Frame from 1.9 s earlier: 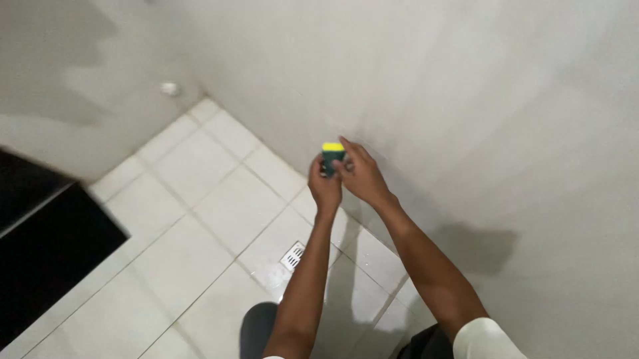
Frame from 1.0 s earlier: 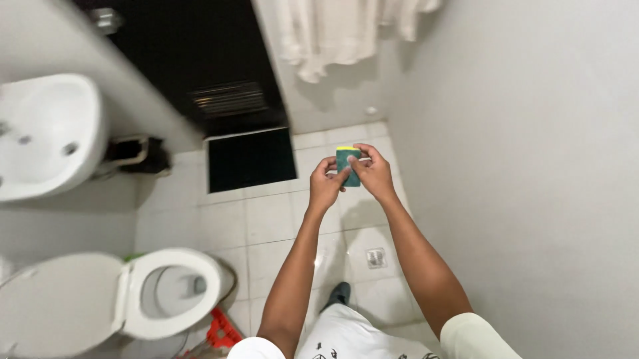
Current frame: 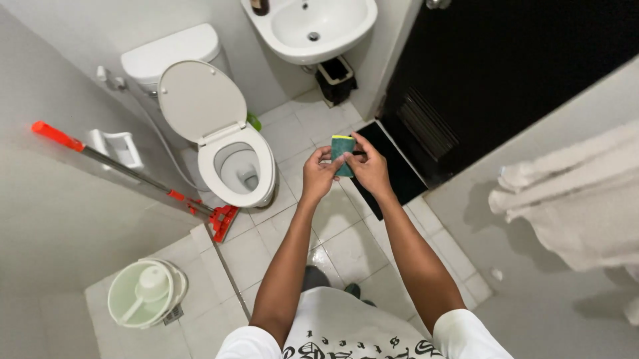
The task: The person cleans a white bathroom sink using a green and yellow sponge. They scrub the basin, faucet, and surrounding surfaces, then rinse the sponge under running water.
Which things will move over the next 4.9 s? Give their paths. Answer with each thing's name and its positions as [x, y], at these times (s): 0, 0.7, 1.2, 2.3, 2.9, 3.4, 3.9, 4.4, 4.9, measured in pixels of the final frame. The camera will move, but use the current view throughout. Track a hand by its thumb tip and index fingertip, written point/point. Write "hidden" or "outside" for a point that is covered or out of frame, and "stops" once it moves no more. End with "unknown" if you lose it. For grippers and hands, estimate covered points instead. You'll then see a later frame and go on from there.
green and yellow sponge: [342, 156] [325, 61] [336, 30] [279, 18] [281, 37] [275, 32] [267, 27] [263, 18] [277, 33]
left hand: [344, 158]/[335, 149] [326, 65]/[315, 61] [334, 36]/[324, 30] [288, 19]/[273, 23] [284, 51]/[279, 49] [293, 47]/[285, 52] [295, 43]/[282, 43] stops
right hand: [347, 155]/[354, 135] [329, 63]/[332, 42] [339, 31]/[343, 11] [292, 17]/[282, 10] [289, 38]/[281, 31] [285, 40]/[277, 38] [277, 30]/[268, 28] [272, 20]/[260, 15] [277, 34]/[275, 29]

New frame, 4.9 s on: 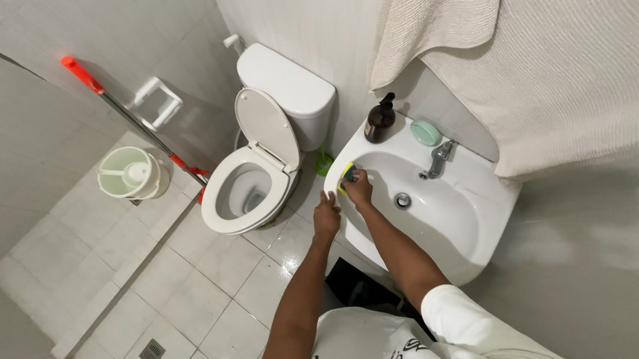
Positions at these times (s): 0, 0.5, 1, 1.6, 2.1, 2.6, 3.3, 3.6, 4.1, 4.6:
green and yellow sponge: [347, 177] [342, 194] [340, 183] [325, 181] [326, 195] [375, 235] [432, 259] [450, 254] [456, 262] [464, 259]
left hand: [338, 209]/[331, 192] [336, 206]/[329, 188] [336, 208]/[328, 191] [331, 210]/[313, 191] [330, 219]/[320, 204] [369, 241]/[373, 230] [408, 269]/[412, 265] [408, 269]/[410, 263] [424, 290]/[428, 266] [428, 284]/[425, 262]
right hand: [342, 179]/[353, 172] [341, 193]/[344, 193] [334, 190]/[340, 177] [330, 187]/[324, 179] [330, 204]/[325, 194] [378, 243]/[375, 238] [438, 270]/[434, 260] [455, 266]/[454, 259] [449, 276]/[459, 268] [455, 267]/[463, 269]

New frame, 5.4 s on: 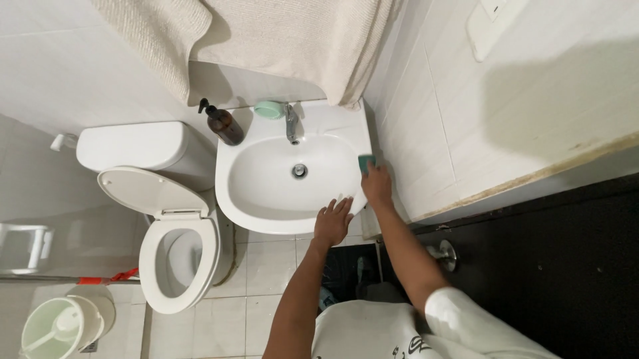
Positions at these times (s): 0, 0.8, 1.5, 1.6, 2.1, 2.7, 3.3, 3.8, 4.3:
green and yellow sponge: [366, 164] [361, 157] [350, 133] [333, 133] [313, 127] [300, 136] [311, 137] [335, 129] [342, 127]
left hand: [353, 214]/[351, 200] [347, 202]/[328, 182] [322, 208]/[303, 186] [322, 207]/[304, 187] [317, 203]/[297, 183] stops
right hand: [364, 174]/[369, 164] [360, 170]/[365, 154] [350, 143]/[351, 129] [335, 145]/[333, 130] [318, 137]/[315, 124] [309, 144]/[300, 132] [321, 145]/[311, 132] [342, 138]/[337, 125] [346, 137]/[344, 123]

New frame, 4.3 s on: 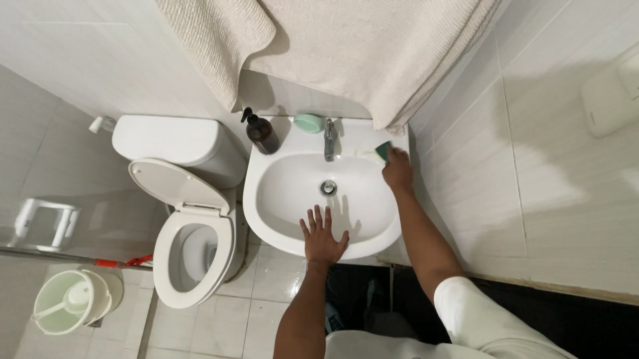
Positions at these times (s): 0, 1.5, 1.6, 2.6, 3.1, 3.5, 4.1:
green and yellow sponge: [384, 152] [329, 147] [327, 144] [324, 164] [329, 153] stops
right hand: [388, 163]/[388, 147] [339, 155]/[330, 141] [335, 154]/[328, 142] [324, 166]/[319, 158] [336, 166]/[332, 149] [335, 165]/[324, 150] [338, 159]/[329, 148]

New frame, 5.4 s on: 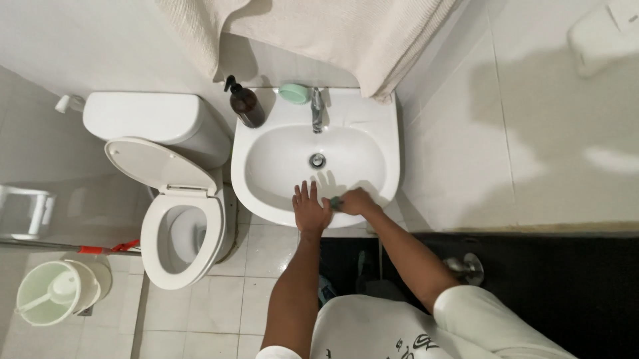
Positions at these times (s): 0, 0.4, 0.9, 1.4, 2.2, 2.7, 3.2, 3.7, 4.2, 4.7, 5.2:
green and yellow sponge: [336, 203] [339, 204] [366, 168] [321, 138] [271, 196] [270, 192] [324, 140] [337, 156] [316, 188] [317, 183] [309, 201]
left hand: [324, 199]/[313, 183] [323, 218]/[307, 207] [323, 215]/[309, 206] [333, 200]/[319, 184] [265, 191]/[250, 179] [269, 191]/[254, 180] [298, 192]/[283, 188] [296, 190]/[282, 188] [296, 188]/[283, 187] [294, 189]/[282, 187] [289, 201]/[284, 190]
right hand: [338, 211]/[340, 204] [342, 206]/[346, 204] [368, 164]/[371, 168] [324, 139]/[326, 141] [273, 199]/[268, 188] [272, 200]/[264, 187] [323, 142]/[326, 146] [339, 162]/[343, 165] [324, 186]/[320, 185] [324, 184]/[325, 184] [313, 202]/[308, 196]

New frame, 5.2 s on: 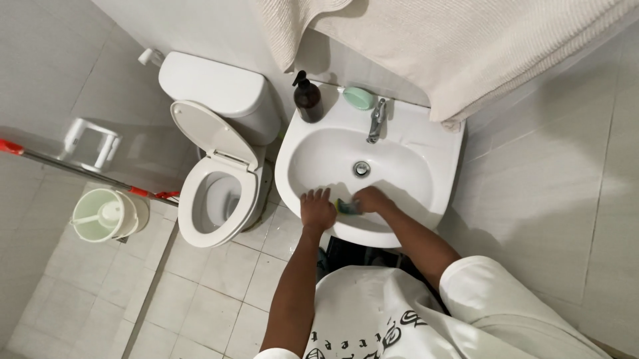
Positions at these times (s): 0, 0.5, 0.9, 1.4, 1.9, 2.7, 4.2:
green and yellow sponge: [348, 206] [348, 213] [339, 185] [336, 170] [335, 170] [332, 170] [295, 183]
left hand: [331, 204]/[328, 191] [335, 210]/[334, 211] [329, 188]/[327, 189] [327, 175]/[326, 177] [328, 178]/[326, 177] [323, 171]/[323, 171] [283, 165]/[278, 153]
right hand: [352, 209]/[349, 201] [354, 217]/[350, 214] [348, 187]/[343, 184] [340, 178]/[340, 174] [340, 172]/[340, 171] [331, 177]/[330, 167] [288, 191]/[287, 179]

